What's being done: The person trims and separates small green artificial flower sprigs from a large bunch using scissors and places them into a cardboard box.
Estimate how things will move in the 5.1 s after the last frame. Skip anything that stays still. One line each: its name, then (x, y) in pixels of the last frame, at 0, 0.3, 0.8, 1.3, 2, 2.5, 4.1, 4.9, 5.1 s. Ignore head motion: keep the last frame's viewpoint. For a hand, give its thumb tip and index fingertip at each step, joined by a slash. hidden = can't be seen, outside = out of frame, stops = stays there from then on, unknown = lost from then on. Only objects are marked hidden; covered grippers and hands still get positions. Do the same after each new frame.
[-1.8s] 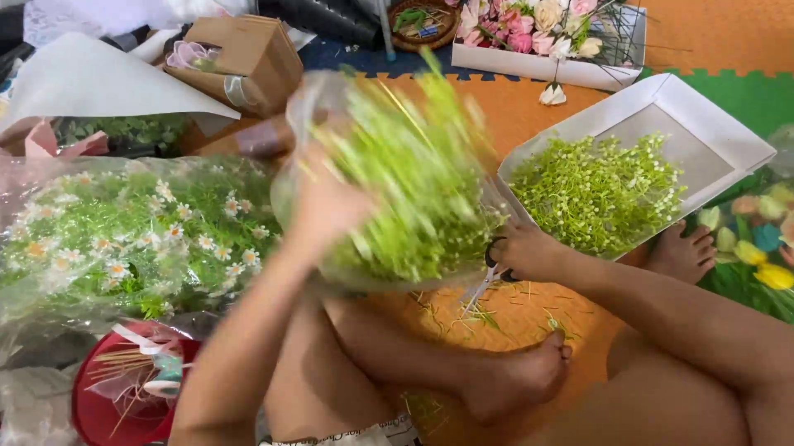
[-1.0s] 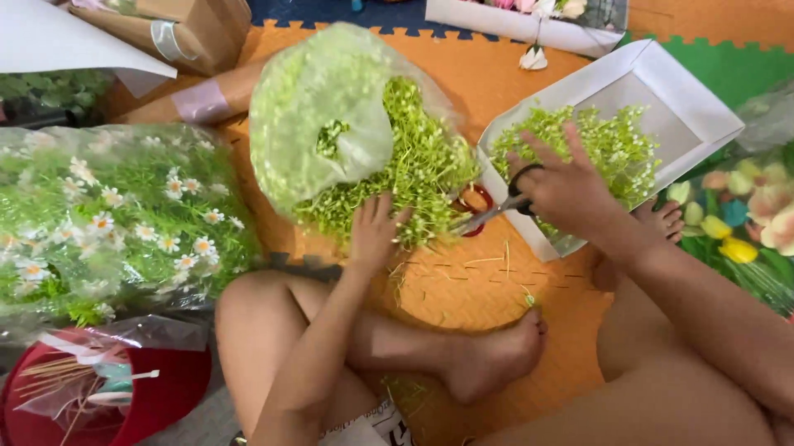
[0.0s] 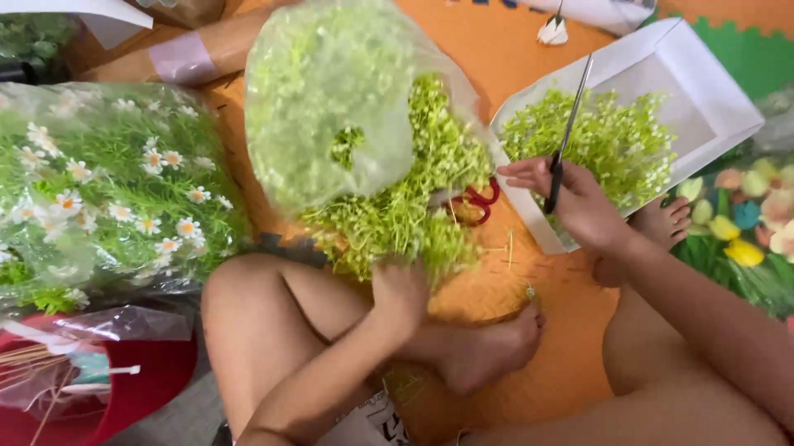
black-handled scissors: (561, 151) (557, 139) (568, 145) (566, 145) (530, 180) (476, 186) (787, 255) (711, 129) (675, 110)
branched green sprig cluster with white buds: hidden hidden hidden hidden hidden hidden (620, 200) (539, 141) (365, 171)
left hand: (418, 284)/(414, 278) (485, 197)/(503, 171) (470, 203)/(451, 176) (471, 207)/(449, 191) (429, 190)/(428, 177) (429, 233)/(409, 203) (404, 216)/(399, 160) (391, 213)/(388, 209) (355, 188)/(354, 189)
right hand: (535, 156)/(507, 164) (530, 147)/(501, 154) (539, 154)/(511, 157) (538, 150)/(513, 157) (499, 182)/(487, 167) (463, 202)/(468, 191) outside/(769, 181) (668, 128)/(667, 132) (641, 118)/(590, 125)

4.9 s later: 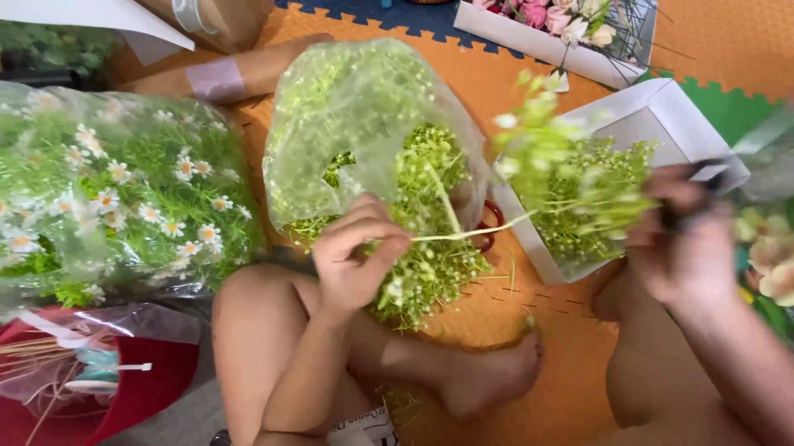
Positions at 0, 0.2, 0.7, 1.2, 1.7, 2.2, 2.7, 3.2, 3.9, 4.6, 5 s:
black-handled scissors: (697, 188) (666, 169) (558, 215) (533, 243) (552, 235) (520, 258) (562, 211) (600, 202) (512, 263) (514, 266) (518, 274)
branched green sprig cluster with white buds: (546, 186) (389, 200) (452, 233) (467, 248) (507, 326) (491, 315) (507, 291) (447, 249) (456, 295) (442, 302) (438, 295)
left hand: (409, 240)/(407, 236) (378, 214)/(377, 216) (423, 226)/(432, 232) (447, 235)/(459, 242) (447, 252)/(473, 255) (518, 322)/(479, 251) (507, 284)/(498, 238) (430, 236)/(440, 243) (457, 254)/(469, 271) (451, 255)/(464, 276) (442, 244)/(453, 263)
right hand: (660, 183)/(659, 188) (636, 173)/(590, 175) (521, 242)/(513, 229) (498, 253)/(491, 238) (523, 271)/(517, 280) (480, 262)/(477, 244) (526, 217)/(497, 246) (574, 224)/(536, 239) (507, 285)/(546, 288) (503, 284)/(553, 294) (505, 302)/(557, 304)

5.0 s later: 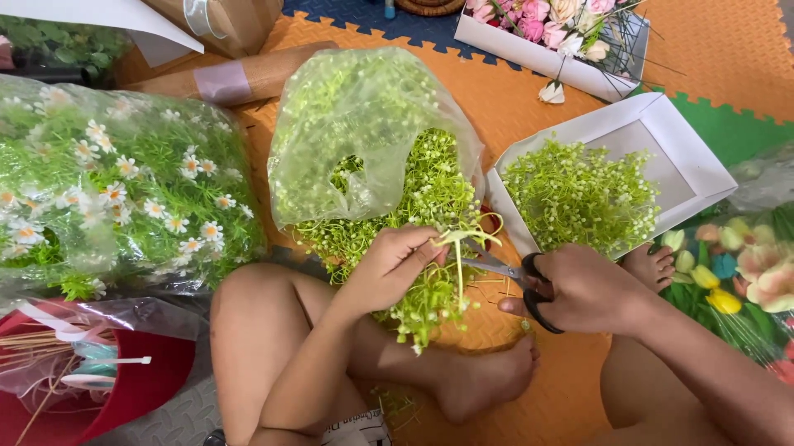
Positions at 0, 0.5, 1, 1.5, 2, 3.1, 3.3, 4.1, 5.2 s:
black-handled scissors: (514, 274) (507, 279) (533, 278) (509, 304) (546, 289) (661, 232) (660, 229) (699, 183) (631, 235)
branched green sprig cluster with white buds: (437, 291) (450, 316) (449, 322) (451, 324) (478, 305) (485, 253) (475, 247) (471, 251) (422, 226)
left hand: (441, 241)/(451, 261) (476, 268)/(476, 290) (480, 276)/(481, 294) (486, 283)/(483, 296) (468, 273)/(472, 276) (437, 249)/(442, 234) (417, 226)/(415, 222) (460, 254)/(462, 249) (380, 246)/(382, 214)
right hand: (501, 301)/(551, 303) (512, 301)/(533, 290) (495, 272)/(500, 237) (486, 285)/(476, 277) (518, 266)/(515, 259) (568, 216)/(581, 208) (569, 217)/(582, 205) (659, 161)/(673, 155) (537, 228)/(538, 188)

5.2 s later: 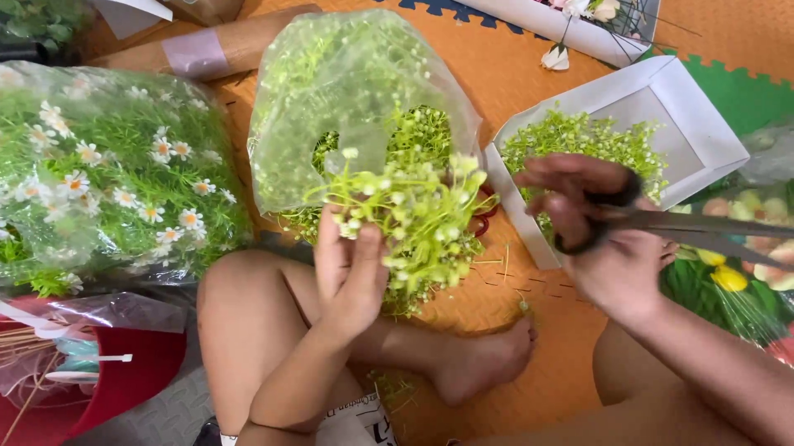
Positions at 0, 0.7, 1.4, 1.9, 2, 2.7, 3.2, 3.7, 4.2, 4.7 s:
black-handled scissors: (639, 219) (540, 261) (568, 238) (593, 205) (561, 215) (498, 231) (578, 208) (525, 235) (594, 204) (524, 232)
branched green sprig cluster with white buds: (409, 211) (392, 234) (456, 264) (455, 242) (455, 238) (452, 242) (447, 263) (455, 293) (464, 285) (404, 246)
left hand: (365, 234)/(366, 199) (332, 216)/(340, 176) (374, 261)/(387, 200) (340, 297)/(386, 252) (415, 249)/(411, 216) (439, 233)/(442, 234) (430, 220)/(444, 217) (433, 246)/(435, 254) (443, 264)/(445, 255) (382, 223)/(391, 236)
right hand: (535, 211)/(536, 167) (484, 285)/(481, 262) (499, 255)/(537, 256) (509, 249)/(550, 227) (496, 258)/(506, 229) (505, 243)/(496, 215) (513, 217)/(513, 189) (484, 266)/(481, 264) (528, 243)/(536, 235) (503, 284)/(523, 243)

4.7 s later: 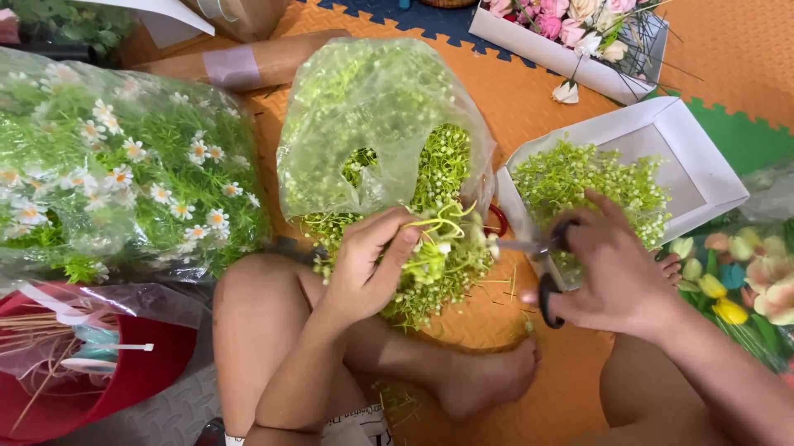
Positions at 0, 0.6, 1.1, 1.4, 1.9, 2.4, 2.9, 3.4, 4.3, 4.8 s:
black-handled scissors: (541, 250) (521, 276) (545, 267) (584, 230) (647, 204) (736, 192) outside (786, 213) (530, 256) (549, 289)
branched green sprig cluster with white buds: (434, 254) (458, 286) (489, 301) (484, 277) (545, 275) (591, 201) (645, 179) (659, 199) (468, 291) (481, 295)
small green sprig with white buds: hidden hidden hidden (334, 253) (331, 252) (434, 223) hidden hidden hidden hidden
left hand: (417, 231)/(421, 244) (459, 269)/(449, 276) (469, 294)/(488, 270) (430, 259)/(453, 232) (359, 221)/(368, 209) (406, 208)/(415, 198) (479, 200)/(503, 188) (587, 181)/(630, 143) (457, 260)/(468, 255) (439, 238)/(439, 227)
right hand: (519, 299)/(539, 261) (523, 302)/(548, 299) (512, 277)/(508, 260) (531, 257)/(524, 248) (591, 233)/(584, 223) (675, 198)/(678, 193) (755, 175)/(766, 189) (714, 202)/(721, 207) (492, 290)/(486, 275) (520, 308)/(509, 293)

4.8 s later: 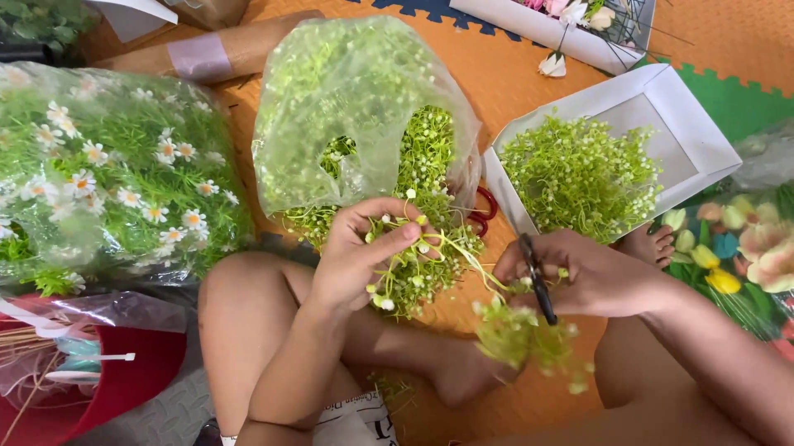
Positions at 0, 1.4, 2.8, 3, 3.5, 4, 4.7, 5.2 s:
black-handled scissors: (536, 275) (701, 153) (760, 211) (717, 210) (640, 220) (616, 184) (502, 256) (701, 182)
branched green sprig cluster with white buds: (465, 285) (622, 161) (689, 149) (628, 185) (550, 281) (541, 235) (474, 295) (474, 295)
green sprig cluster with white buds: hidden hidden (418, 260) (403, 238) (408, 223) (418, 253) (445, 255) (560, 194)
left hand: (418, 228)/(418, 217) (390, 228)/(417, 205) (429, 251)/(431, 233) (412, 233)/(411, 211) (400, 231)/(414, 187) (456, 269)/(446, 230) (447, 249)/(448, 221) (400, 222)/(404, 218)
right hand: (506, 297)/(495, 280) (670, 152)/(678, 154) (776, 166)/(770, 183) (643, 214)/(660, 199) (583, 254)/(573, 266) (577, 218)/(575, 206) (472, 278)/(459, 249) (628, 196)/(648, 169)

